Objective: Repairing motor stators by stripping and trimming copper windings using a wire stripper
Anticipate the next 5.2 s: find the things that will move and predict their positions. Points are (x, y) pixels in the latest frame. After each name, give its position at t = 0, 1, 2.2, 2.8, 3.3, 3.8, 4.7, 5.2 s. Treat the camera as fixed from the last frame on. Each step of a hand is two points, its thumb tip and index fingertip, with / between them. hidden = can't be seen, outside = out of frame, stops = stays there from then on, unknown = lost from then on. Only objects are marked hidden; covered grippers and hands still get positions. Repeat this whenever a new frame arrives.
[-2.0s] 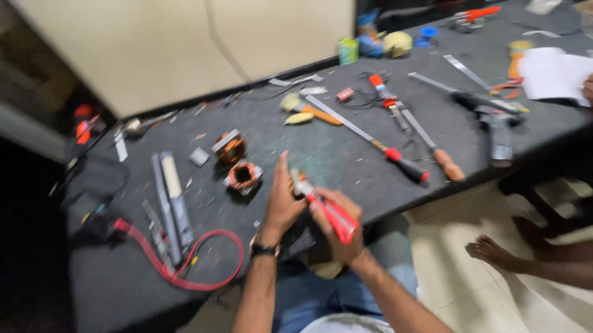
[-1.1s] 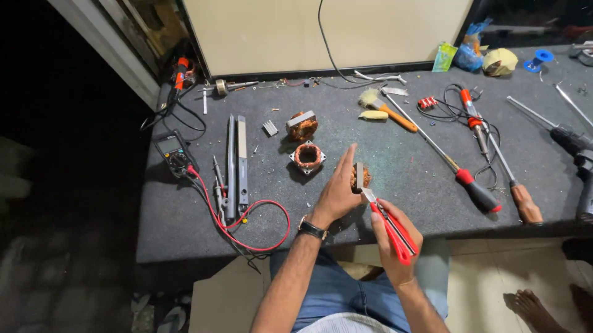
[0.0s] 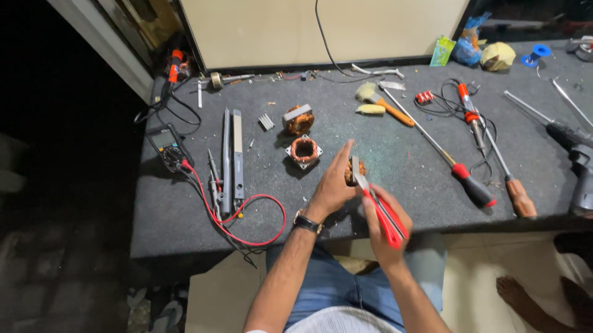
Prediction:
red utility knife: (383, 213) (386, 216) (381, 197) (380, 194) (382, 213) (388, 200) (389, 217) (386, 201)
left hand: (374, 191)/(352, 140) (374, 191)/(351, 141) (369, 189)/(350, 140) (372, 191)/(352, 144) (363, 183)/(352, 141) (367, 188)/(352, 140) (374, 189)/(352, 139) (367, 187)/(352, 141)
right hand: (365, 199)/(370, 189) (366, 201)/(372, 191) (364, 185)/(372, 175) (363, 181)/(370, 172) (367, 203)/(374, 186) (374, 190)/(380, 176) (375, 205)/(382, 190) (372, 190)/(379, 175)

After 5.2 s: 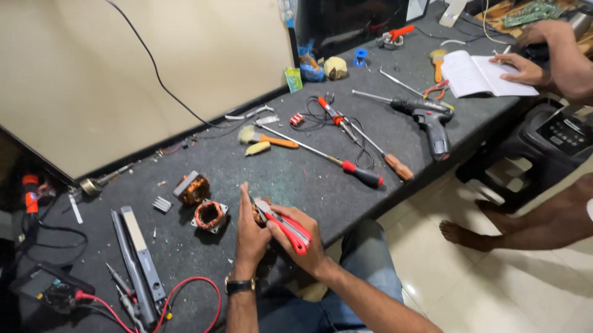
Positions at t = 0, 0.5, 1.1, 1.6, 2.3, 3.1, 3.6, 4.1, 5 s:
red utility knife: (286, 228) (293, 247) (287, 235) (288, 239) (293, 236) (279, 220) (291, 236) (286, 228) (290, 237)
right hand: (270, 224)/(271, 208) (273, 244)/(274, 230) (266, 231)/(267, 219) (268, 233)/(269, 222) (270, 231)/(271, 219) (260, 217)/(261, 205) (268, 232)/(270, 222) (267, 225)/(268, 213) (270, 235)/(271, 220)

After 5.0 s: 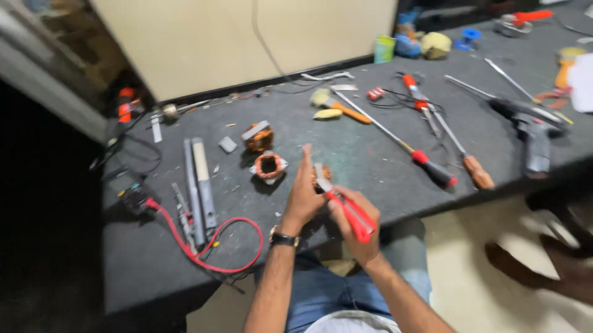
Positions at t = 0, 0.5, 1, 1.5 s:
red utility knife: (349, 212) (353, 212) (347, 199) (356, 216)
right hand: (330, 203)/(334, 190) (335, 203)/(338, 189) (333, 192)/(337, 178) (340, 208)/(343, 190)

